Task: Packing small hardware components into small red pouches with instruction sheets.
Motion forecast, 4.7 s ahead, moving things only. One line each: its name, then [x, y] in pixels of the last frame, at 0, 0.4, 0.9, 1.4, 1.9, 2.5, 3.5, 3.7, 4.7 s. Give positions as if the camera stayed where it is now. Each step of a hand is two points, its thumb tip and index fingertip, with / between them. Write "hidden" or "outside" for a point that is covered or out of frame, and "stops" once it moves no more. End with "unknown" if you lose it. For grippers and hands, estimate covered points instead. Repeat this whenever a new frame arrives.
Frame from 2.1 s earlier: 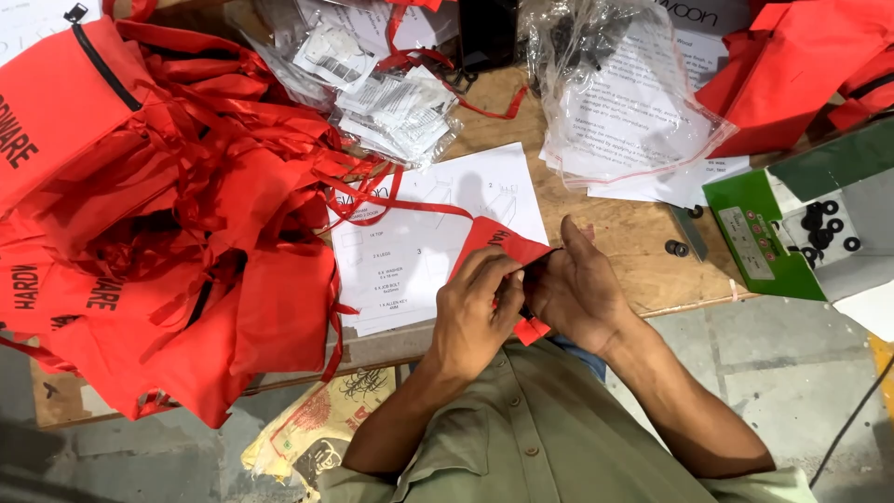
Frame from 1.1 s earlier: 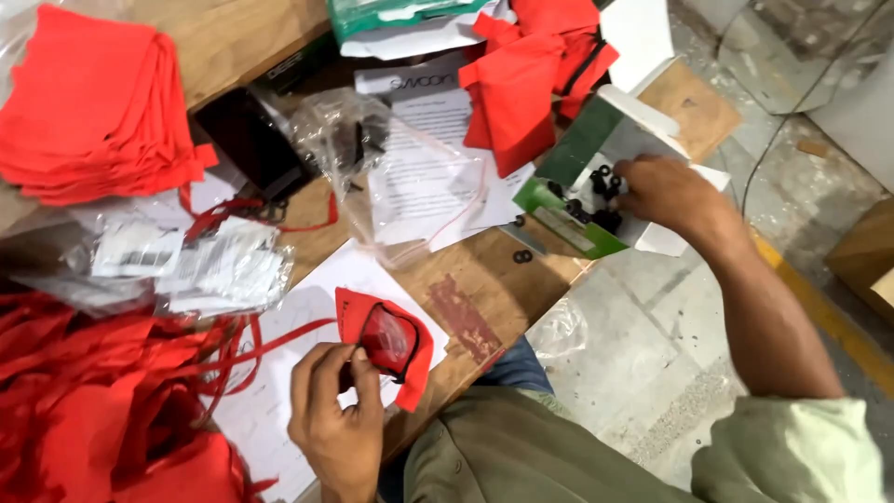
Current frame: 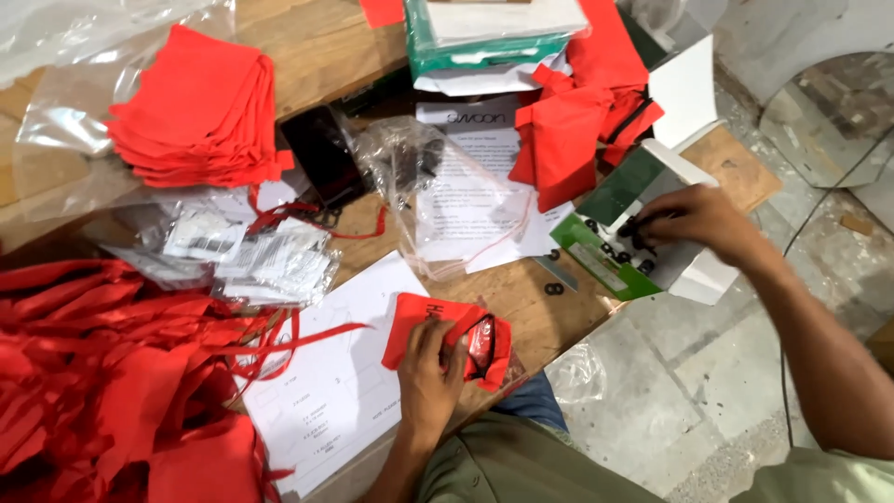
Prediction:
red HARDWARE zip pouch: [450, 340] [396, 348] stops
handful of black washers: [631, 228] [545, 279] [412, 359] [415, 358] [412, 355] [413, 357] [433, 353] [433, 351] [422, 356]
left hand: [461, 341]/[453, 328] [406, 325]/[442, 293] [371, 338]/[401, 295] [365, 342]/[405, 295] [362, 346]/[403, 298] [354, 346]/[400, 293] [377, 337]/[425, 294] [379, 337]/[428, 293] [362, 344]/[411, 293]
right hand: [654, 230]/[644, 224] [458, 362]/[445, 351] [428, 326]/[398, 302] [433, 367]/[407, 346] [425, 309]/[407, 295] [448, 387]/[428, 366] [623, 265]/[617, 255] [651, 237]/[635, 224] [471, 383]/[450, 364]

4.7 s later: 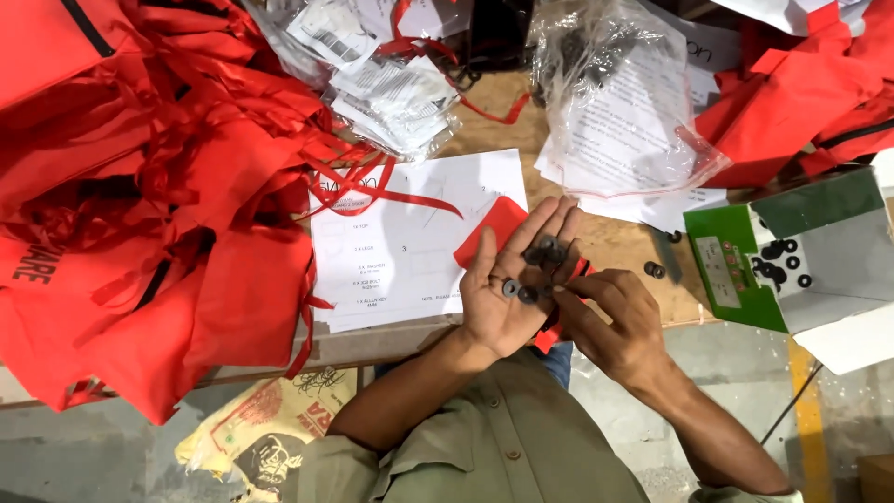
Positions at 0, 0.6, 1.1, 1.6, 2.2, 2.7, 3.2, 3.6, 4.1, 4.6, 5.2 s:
red HARDWARE zip pouch: [503, 246] [503, 246] [503, 246] [508, 263] [519, 266] [530, 264] [528, 273] [538, 273] [535, 272] [533, 262] [519, 264]
handful of black washers: [535, 268] [536, 265] [588, 287] [627, 304] hidden hidden hidden hidden hidden hidden hidden
left hand: [483, 227]/[554, 201] [485, 227]/[554, 198] [610, 270]/[631, 238] [573, 297]/[569, 264] [581, 304]/[592, 282] [559, 273]/[568, 256] [540, 267]/[543, 246] [532, 258]/[533, 240] [526, 273]/[524, 248] [567, 324]/[559, 292] [533, 315]/[547, 306]
right hand: [564, 318]/[561, 290] [633, 280]/[632, 257] [600, 275]/[572, 247] [668, 290]/[624, 276] [608, 269]/[577, 269] [626, 238]/[546, 241] [594, 319]/[576, 288] [534, 348]/[619, 253] [537, 335]/[567, 279] [545, 314]/[547, 279] [549, 319]/[532, 296]

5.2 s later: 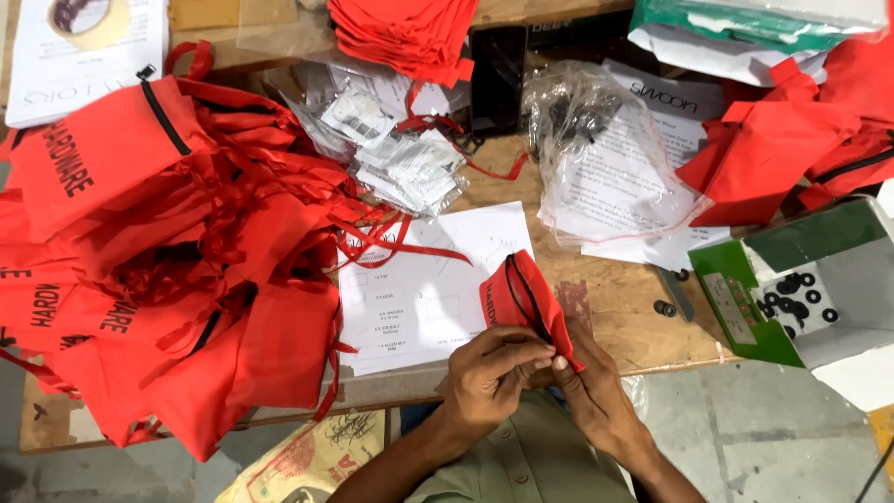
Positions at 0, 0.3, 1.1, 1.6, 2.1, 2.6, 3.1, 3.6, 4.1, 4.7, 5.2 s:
red HARDWARE zip pouch: [525, 305] [526, 289] [681, 324] [633, 310] [623, 309] stops
left hand: [538, 352]/[548, 343] [531, 345]/[531, 330] [541, 361]/[545, 316] [545, 353]/[549, 317] [534, 353]/[551, 305] [522, 321]/[534, 300] [515, 342]/[521, 304] [524, 341]/[521, 307] [512, 316]/[506, 293] [493, 316]/[476, 305] [475, 298]/[466, 281]
right hand: [555, 356]/[540, 335] [573, 331]/[558, 330] [754, 374]/[734, 368] [707, 344]/[683, 318] [665, 355]/[695, 331] [641, 358]/[659, 336] [555, 320]/[542, 301] [558, 325]/[557, 298] [561, 320]/[547, 306] [537, 330]/[545, 298] [601, 240]/[603, 223]

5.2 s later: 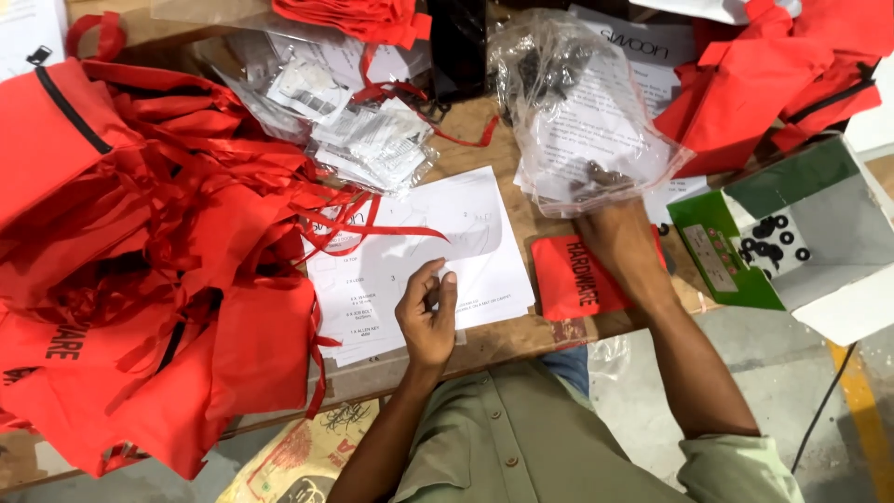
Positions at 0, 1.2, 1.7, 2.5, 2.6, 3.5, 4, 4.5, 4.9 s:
Swoon wood care text sheet: [608, 126] [614, 108] [600, 107] [610, 117] [610, 118] [612, 118] [594, 134] [553, 263] [529, 265]
assembly diagram sheet: [416, 263] [412, 261] [399, 269] stops
clear zip bag of black parts: [580, 115] [590, 92] [580, 94] [584, 106] [584, 106] [584, 106] [558, 107] [563, 120] [530, 141]
left hand: [452, 277]/[442, 260] [458, 274]/[451, 256] [482, 287]/[477, 269] [588, 200]/[582, 175] [589, 198]/[586, 177] [588, 195]/[581, 171] [571, 192]/[576, 184] [491, 207]/[530, 195] [489, 281]/[492, 267]
right hand: [576, 207]/[578, 190] [566, 185]/[562, 169] [612, 190]/[613, 172] [612, 200]/[612, 172] [614, 197]/[614, 167] [615, 193]/[617, 173] [599, 221]/[593, 204] [582, 348]/[576, 335] [629, 337]/[653, 314]

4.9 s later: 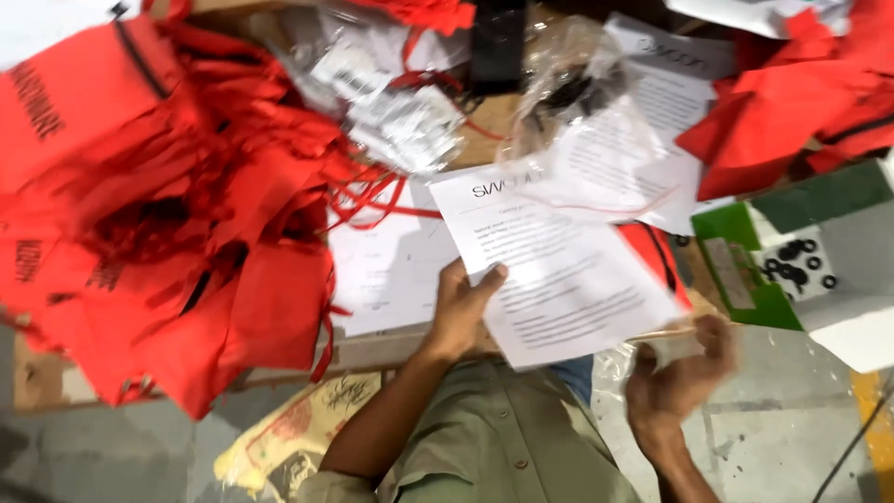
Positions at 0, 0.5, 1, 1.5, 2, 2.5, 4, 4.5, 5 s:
Swoon wood care text sheet: [552, 263] [597, 277] [690, 277] [675, 285] [671, 286] [674, 296] [448, 223] [446, 210] [429, 215]
assembly diagram sheet: [405, 258] [405, 258] [405, 258] [405, 258] [436, 248] [398, 244] [429, 235] [438, 221] [422, 225]
left hand: [511, 276]/[515, 264] [559, 304]/[552, 289] [512, 314]/[518, 272] [513, 319]/[530, 294] [516, 303]/[526, 287] [449, 302]/[447, 298] [352, 257]/[327, 248] [344, 249]/[331, 240] [321, 271]/[291, 253]
right hand: [645, 345]/[672, 324] [656, 366]/[662, 320] [705, 351]/[718, 330] [698, 353]/[705, 334] [695, 353]/[702, 334] [713, 363]/[713, 352] [518, 253]/[510, 226] [529, 233]/[529, 208] [534, 219]/[538, 200]

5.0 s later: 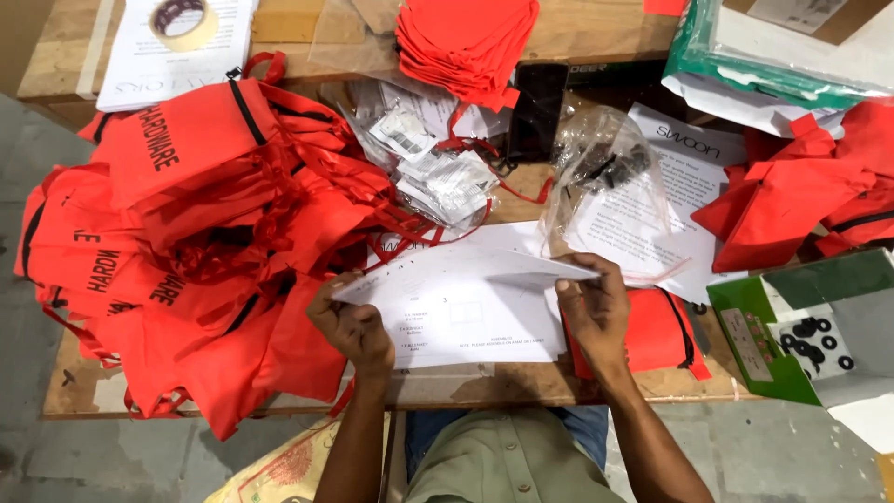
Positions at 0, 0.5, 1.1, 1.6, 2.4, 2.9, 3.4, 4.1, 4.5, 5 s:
Swoon wood care text sheet: [468, 268] [461, 267] [470, 262] [500, 235] [503, 254] [486, 353] [485, 349] [480, 360] [456, 359] [427, 358]
assembly diagram sheet: [468, 274] [461, 270] [470, 265] [498, 239] [505, 255] [487, 350] [486, 345] [480, 356] [455, 354] [426, 353]
left hand: [367, 310]/[342, 291] [357, 283]/[355, 280] [356, 280]/[337, 263] [470, 291]/[461, 284] [475, 301]/[475, 256] [460, 341]/[471, 329] [416, 343]/[423, 318] [486, 351]/[473, 324] [510, 362]/[503, 358] [415, 341]/[393, 341]
right hand: [562, 282]/[566, 264] [563, 273]/[557, 249] [575, 265]/[575, 257] [506, 292]/[517, 279] [490, 317]/[477, 281] [496, 364]/[493, 343] [511, 357]/[508, 311] [504, 362]/[502, 344] [491, 374]/[499, 351] [483, 377]/[481, 363]

